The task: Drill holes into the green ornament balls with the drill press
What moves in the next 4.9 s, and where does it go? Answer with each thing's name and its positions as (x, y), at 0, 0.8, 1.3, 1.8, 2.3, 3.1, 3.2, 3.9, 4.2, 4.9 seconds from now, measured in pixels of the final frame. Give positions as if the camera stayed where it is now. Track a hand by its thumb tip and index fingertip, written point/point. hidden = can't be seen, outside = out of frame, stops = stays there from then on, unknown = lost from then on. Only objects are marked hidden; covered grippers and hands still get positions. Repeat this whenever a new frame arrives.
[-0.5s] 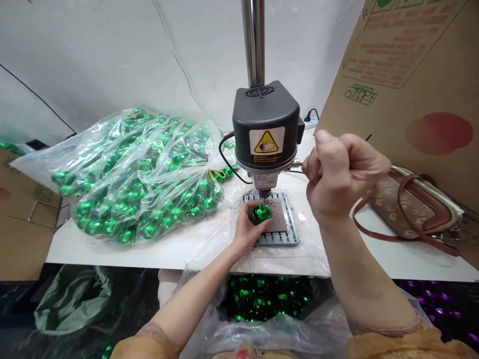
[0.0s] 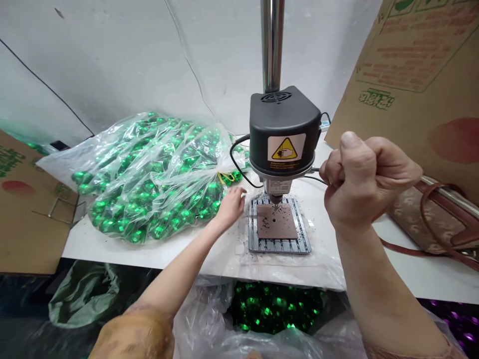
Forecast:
drill press feed lever: (317, 171) (317, 170) (318, 170) (319, 171) (319, 176) (316, 182) (318, 176) (315, 168) stops
shiny green ornament ball: (242, 190) (250, 199) (269, 212) (277, 214) (278, 214) (277, 216) (278, 215) hidden hidden hidden
shiny green ornament ball: (237, 177) (237, 177) (237, 177) (237, 177) (237, 177) (237, 177) (237, 177) (237, 177) (243, 179) (251, 202)
left hand: (245, 198)/(249, 195) (251, 194)/(245, 189) (269, 214)/(264, 203) (282, 222)/(274, 206) (282, 222)/(273, 206) (282, 222)/(273, 207) (282, 222)/(273, 206) (241, 186)/(246, 180) (250, 181)/(248, 171) (247, 208)/(251, 195)
right hand: (345, 138)/(352, 180) (347, 141)/(355, 182) (348, 139)/(358, 181) (348, 145)/(358, 186) (342, 179)/(351, 210) (326, 202)/(342, 225) (338, 181)/(347, 212) (341, 124)/(348, 165) (343, 124)/(348, 167) (345, 125)/(350, 167)

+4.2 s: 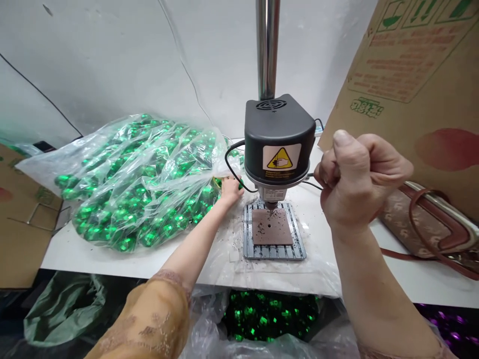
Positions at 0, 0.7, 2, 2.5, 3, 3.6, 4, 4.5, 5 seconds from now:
drill press feed lever: (312, 176) (314, 178) (316, 180) (314, 184) (313, 187) (314, 167) (314, 162) stops
shiny green ornament ball: (239, 185) (245, 211) (277, 224) (277, 224) (276, 225) (274, 224) (273, 295) hidden hidden
left hand: (245, 186)/(244, 176) (242, 214)/(246, 201) (278, 231)/(269, 212) (279, 231)/(269, 213) (279, 231)/(269, 213) (279, 229)/(267, 212) (284, 304)/(277, 274) (207, 212)/(187, 199) (200, 205)/(207, 204)
right hand: (338, 136)/(344, 178) (340, 136)/(346, 178) (344, 158)/(353, 198) (339, 188)/(349, 220) (326, 207)/(341, 231) (317, 111)/(332, 132) (313, 105)/(327, 124) (315, 104)/(324, 129) (314, 104)/(324, 127)

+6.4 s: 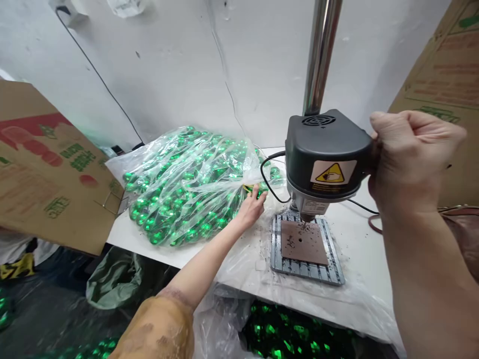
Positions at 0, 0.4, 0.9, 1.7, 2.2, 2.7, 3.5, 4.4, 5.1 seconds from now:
drill press feed lever: hidden (367, 175) (367, 177) (367, 182) (366, 197) (363, 200) (365, 191) stops
shiny green ornament ball: (259, 193) (273, 218) (293, 227) (303, 232) (304, 233) (304, 233) (298, 243) hidden hidden
shiny green ornament ball: hidden (261, 194) (261, 194) (261, 194) (261, 194) (261, 194) (261, 194) (271, 203) (301, 229)
left hand: (259, 204)/(266, 193) (270, 211)/(272, 207) (295, 225)/(289, 215) (310, 241)/(303, 222) (310, 242)/(302, 224) (310, 242)/(302, 224) (308, 252)/(297, 236) (272, 208)/(267, 200) (296, 239)/(290, 216)

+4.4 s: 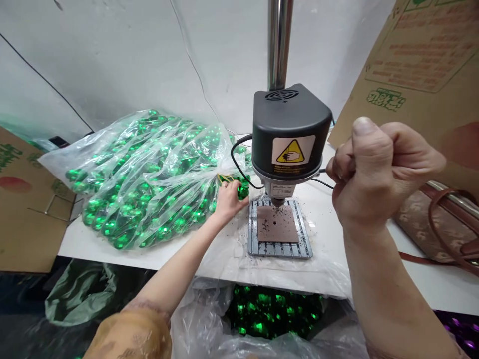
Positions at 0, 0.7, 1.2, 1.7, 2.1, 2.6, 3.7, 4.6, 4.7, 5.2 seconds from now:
shiny green ornament ball: (242, 191) (269, 216) (273, 216) (280, 220) (280, 219) (280, 218) (274, 225) hidden hidden hidden
shiny green ornament ball: (245, 182) (245, 182) (245, 182) (245, 182) (245, 182) (245, 182) (245, 182) (244, 184) (248, 189) (272, 219)
left hand: (247, 197)/(242, 189) (269, 224)/(263, 203) (274, 225)/(269, 204) (283, 227)/(274, 208) (285, 226)/(274, 209) (284, 227)/(274, 210) (282, 231)/(270, 216) (250, 188)/(247, 181) (251, 190)/(245, 184) (270, 217)/(259, 207)
right hand: (360, 124)/(358, 170) (362, 122)/(363, 171) (364, 125)/(367, 171) (363, 129)/(365, 173) (362, 150)/(369, 194) (351, 187)/(367, 220) (354, 130)/(360, 175) (360, 129)/(360, 174) (361, 128)/(362, 175) (363, 128)/(366, 175)

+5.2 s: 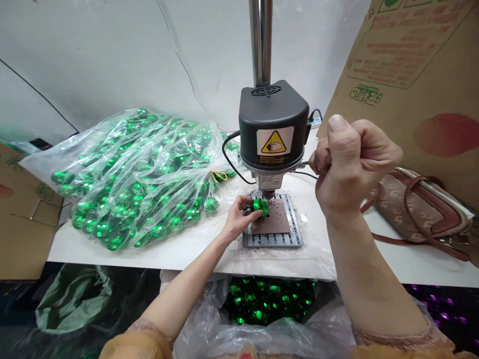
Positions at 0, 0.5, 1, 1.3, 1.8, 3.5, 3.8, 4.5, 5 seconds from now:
shiny green ornament ball: (260, 207) (270, 210) (270, 210) (270, 209) (269, 208) hidden hidden hidden hidden
shiny green ornament ball: hidden hidden hidden hidden hidden (236, 170) (241, 196) (261, 206) (268, 210)
left hand: (263, 210)/(252, 202) (274, 219)/(266, 203) (274, 221)/(266, 204) (274, 221)/(266, 204) (274, 221)/(265, 204) (243, 173)/(238, 169) (239, 188)/(236, 187) (266, 206)/(259, 195) (274, 220)/(266, 203)
right hand: (334, 120)/(340, 162) (335, 125)/(339, 165) (333, 158)/(343, 193) (329, 172)/(343, 203) (322, 188)/(336, 212) (330, 124)/(335, 166) (332, 124)/(335, 166) (335, 125)/(341, 167) (335, 127)/(343, 167)

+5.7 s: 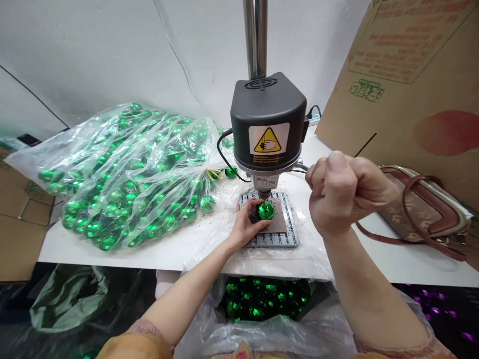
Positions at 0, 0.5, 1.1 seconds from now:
right hand: (332, 158)/(342, 195) (323, 181)/(337, 210) (322, 182)/(331, 212)

